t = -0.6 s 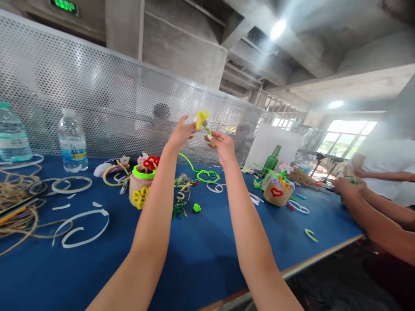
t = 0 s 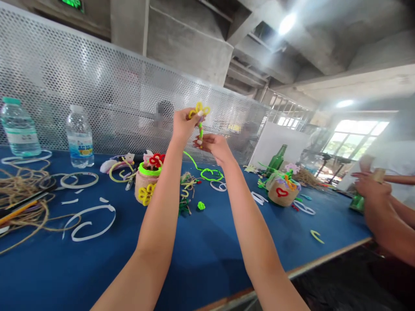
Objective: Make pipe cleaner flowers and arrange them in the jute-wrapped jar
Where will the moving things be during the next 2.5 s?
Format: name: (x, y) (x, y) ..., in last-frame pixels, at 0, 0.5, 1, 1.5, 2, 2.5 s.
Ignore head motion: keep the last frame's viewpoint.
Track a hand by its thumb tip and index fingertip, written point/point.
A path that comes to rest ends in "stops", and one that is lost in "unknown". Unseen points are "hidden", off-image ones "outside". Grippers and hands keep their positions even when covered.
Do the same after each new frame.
yellow pipe cleaner flower with green stem: (200, 116) (198, 104) (128, 117) (149, 151) (145, 158) (131, 125)
red pipe cleaner flower: (157, 160) (157, 160) (158, 157) (165, 155) (161, 158) (157, 159)
left hand: (202, 113)/(201, 118) (198, 105)/(195, 89) (130, 116)/(131, 114) (148, 152)/(148, 147) (142, 160)/(148, 155) (129, 122)/(135, 112)
right hand: (196, 141)/(199, 139) (185, 133)/(185, 130) (156, 165)/(156, 162) (162, 164)/(159, 162) (158, 165)/(159, 161) (143, 146)/(145, 139)

